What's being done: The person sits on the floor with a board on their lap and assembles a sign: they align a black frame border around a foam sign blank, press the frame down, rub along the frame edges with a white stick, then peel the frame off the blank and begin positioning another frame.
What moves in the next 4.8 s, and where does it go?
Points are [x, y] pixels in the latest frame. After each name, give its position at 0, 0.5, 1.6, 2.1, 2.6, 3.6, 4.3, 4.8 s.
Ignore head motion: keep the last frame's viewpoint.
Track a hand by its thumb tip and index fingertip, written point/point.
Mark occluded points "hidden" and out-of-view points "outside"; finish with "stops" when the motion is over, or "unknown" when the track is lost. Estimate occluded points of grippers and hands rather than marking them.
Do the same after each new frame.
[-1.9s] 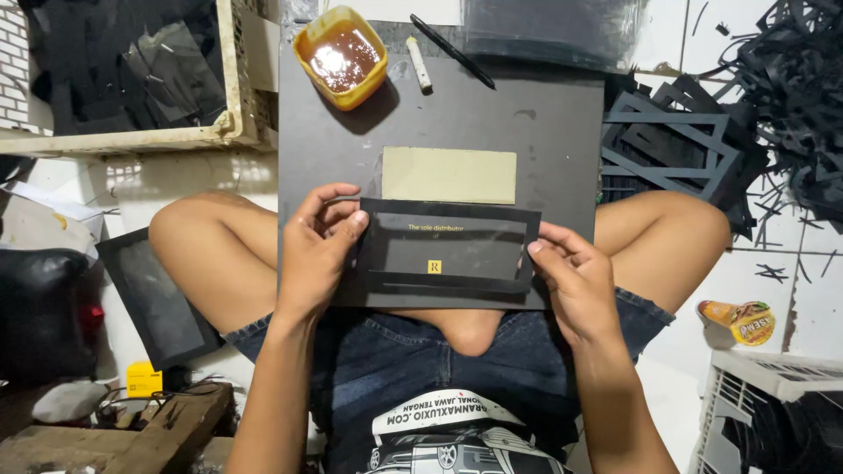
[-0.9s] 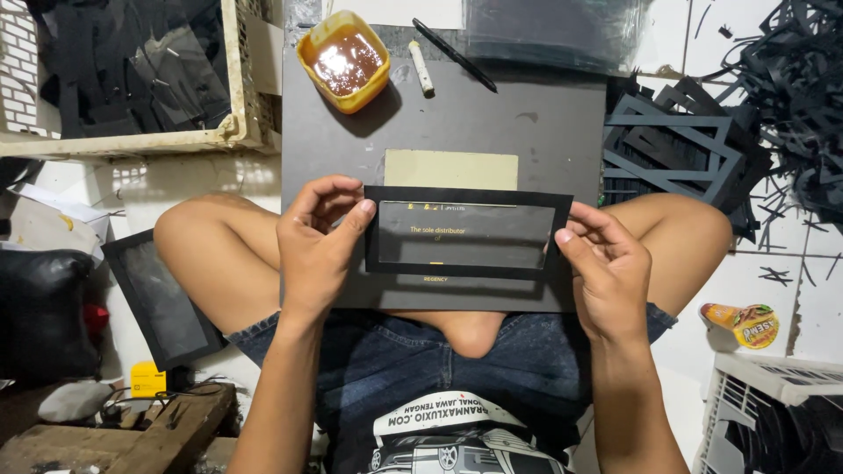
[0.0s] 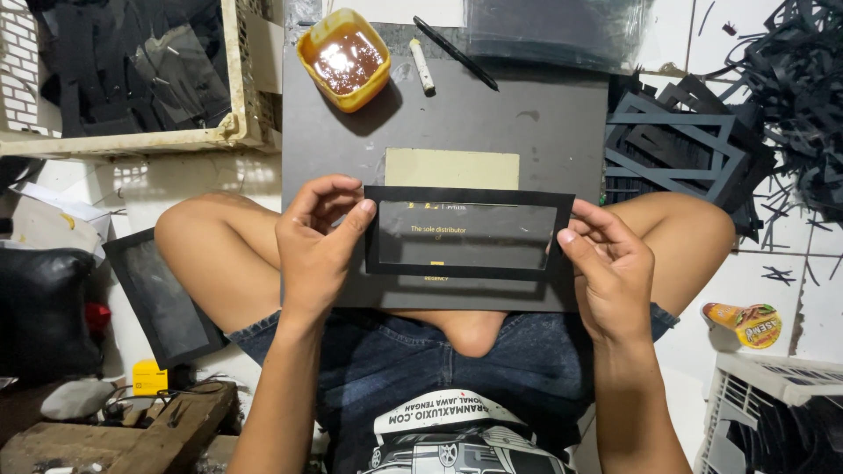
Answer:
black frame with clear window: [465, 233] [465, 234] [456, 171] stops
left hand: [372, 205]/[355, 184] [374, 206]/[356, 185] [388, 196]/[398, 191] [386, 195]/[395, 197] [384, 197]/[393, 200] [390, 226]/[395, 199] [401, 175]/[397, 139] [378, 175]/[384, 144]
right hand: [563, 234]/[576, 201] [562, 232]/[575, 199] [533, 189]/[521, 188] [530, 192]/[517, 190] [529, 196]/[515, 193] [520, 219]/[513, 203] [520, 175]/[519, 152] [542, 178]/[528, 158]

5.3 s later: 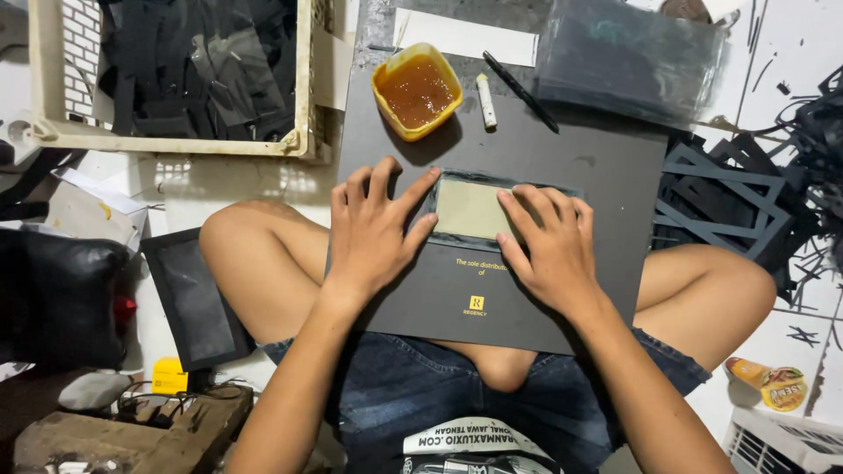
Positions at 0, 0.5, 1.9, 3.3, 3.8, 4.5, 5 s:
left hand: [435, 220]/[439, 174] [441, 235]/[438, 192] [511, 305]/[500, 254] [520, 300]/[518, 257] [518, 302]/[512, 260] [500, 305]/[494, 265] [498, 307]/[492, 262]
right hand: [497, 233]/[498, 191] [507, 295]/[521, 258] [509, 297]/[526, 262] [529, 288]/[522, 255] [532, 286]/[521, 250] [494, 277]/[481, 244] [489, 271]/[467, 246]

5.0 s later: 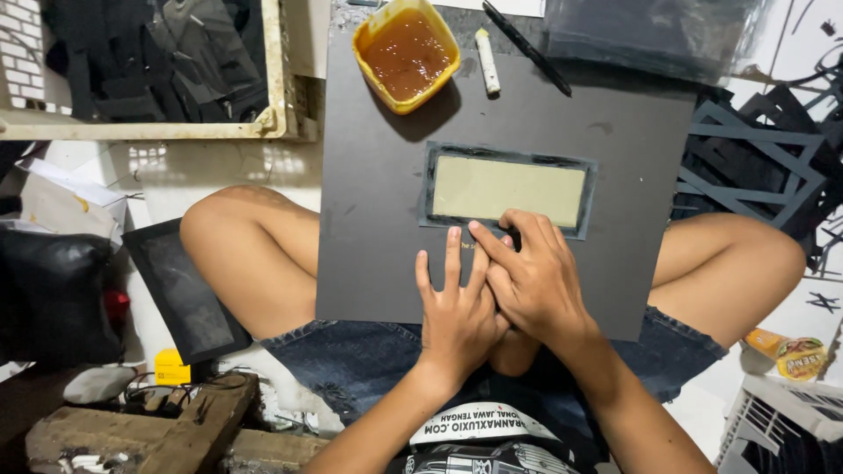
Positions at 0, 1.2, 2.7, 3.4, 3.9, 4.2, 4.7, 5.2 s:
left hand: [506, 289]/[498, 241] [518, 293]/[511, 243] [559, 290]/[557, 237] [556, 293]/[555, 239] stops
right hand: [495, 252]/[470, 226] [528, 244]/[500, 235] [589, 252]/[581, 224] [576, 255]/[555, 228] [581, 247]/[563, 227] [581, 253]/[560, 232] [575, 255]/[555, 232] [576, 239]/[553, 221]

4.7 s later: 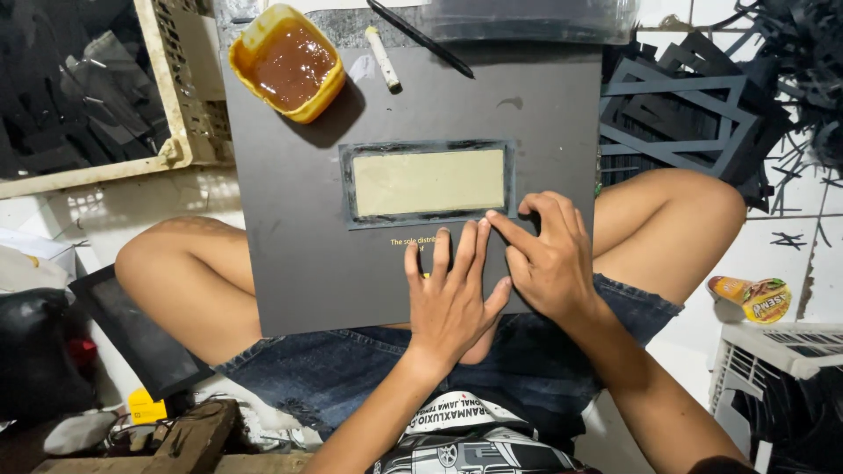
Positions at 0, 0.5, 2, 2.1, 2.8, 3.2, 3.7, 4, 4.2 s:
left hand: [505, 276]/[485, 223] [506, 275]/[484, 222] [503, 275]/[482, 223] [504, 276]/[481, 224] [503, 274]/[482, 222] [501, 274]/[481, 221] [418, 258]/[417, 221] [362, 239]/[364, 210] [340, 219]/[333, 182]
right hand: [515, 234]/[489, 214] [507, 218]/[480, 204] [514, 223]/[489, 218] [521, 225]/[495, 221] [520, 239]/[492, 221] [526, 234]/[500, 213] [498, 240]/[483, 211] [505, 234]/[501, 198] [484, 230]/[486, 193]

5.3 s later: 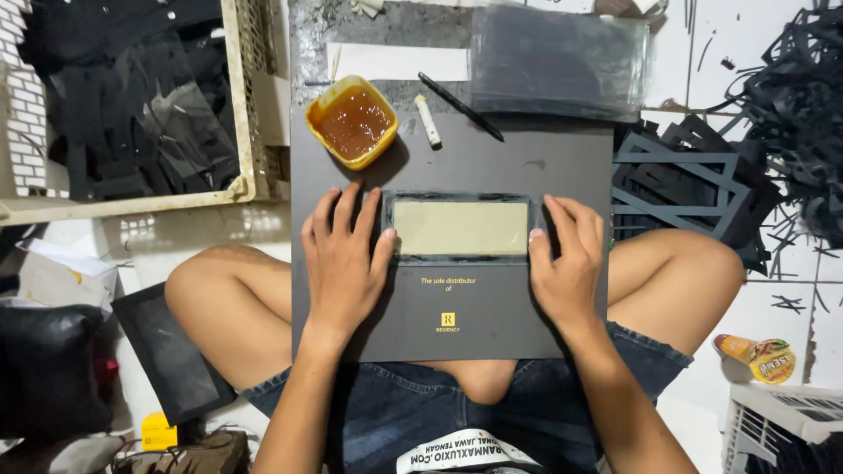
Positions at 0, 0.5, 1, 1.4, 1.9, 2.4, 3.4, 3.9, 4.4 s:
black frame with clear window: [461, 228] [458, 232] [468, 283] [467, 308] [462, 305] [460, 306] [410, 301] [186, 374] [219, 342]
left hand: [393, 232]/[378, 191] [390, 208]/[389, 201] [389, 295]/[392, 299] [388, 350]/[393, 347] [389, 305]/[402, 288] [386, 302]/[399, 292] [306, 323]/[303, 295] [163, 459]/[147, 453] [228, 423]/[195, 435]
right hand: [536, 230]/[544, 196] [521, 214]/[528, 199] [560, 281]/[549, 280] [558, 344]/[543, 352] [540, 298]/[524, 278] [532, 300]/[516, 282] [491, 293]/[492, 258] [149, 329]/[125, 306] [188, 293]/[174, 292]

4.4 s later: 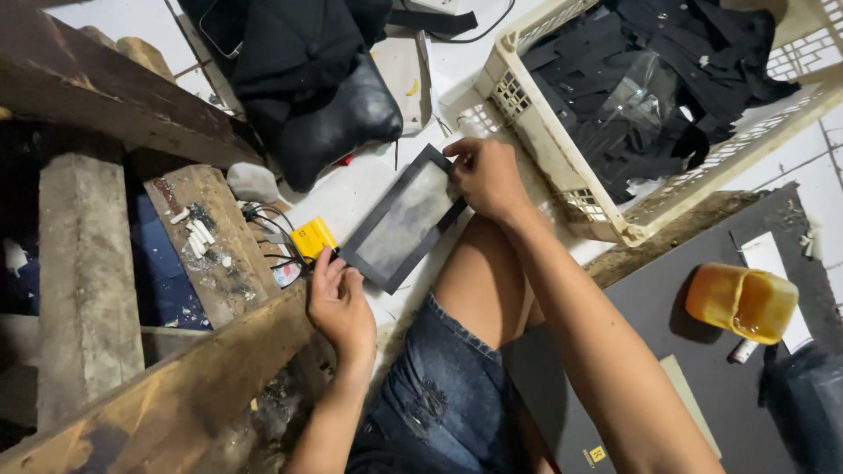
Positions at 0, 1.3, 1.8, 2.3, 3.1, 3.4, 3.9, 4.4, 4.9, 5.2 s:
black frame with clear window: [408, 217] [400, 204] [398, 191] [399, 185] [463, 222] [463, 222] hidden hidden hidden hidden
left hand: [353, 273]/[325, 249] [412, 257]/[375, 211] [446, 183]/[403, 114] [458, 183]/[412, 112] [486, 192]/[486, 138] [628, 371]/[640, 370] outside outside outside outside
right hand: [453, 175]/[444, 159] [481, 128]/[482, 99] [572, 305]/[578, 282] [583, 371]/[590, 352] outside outside outside [695, 469]/outside outside outside

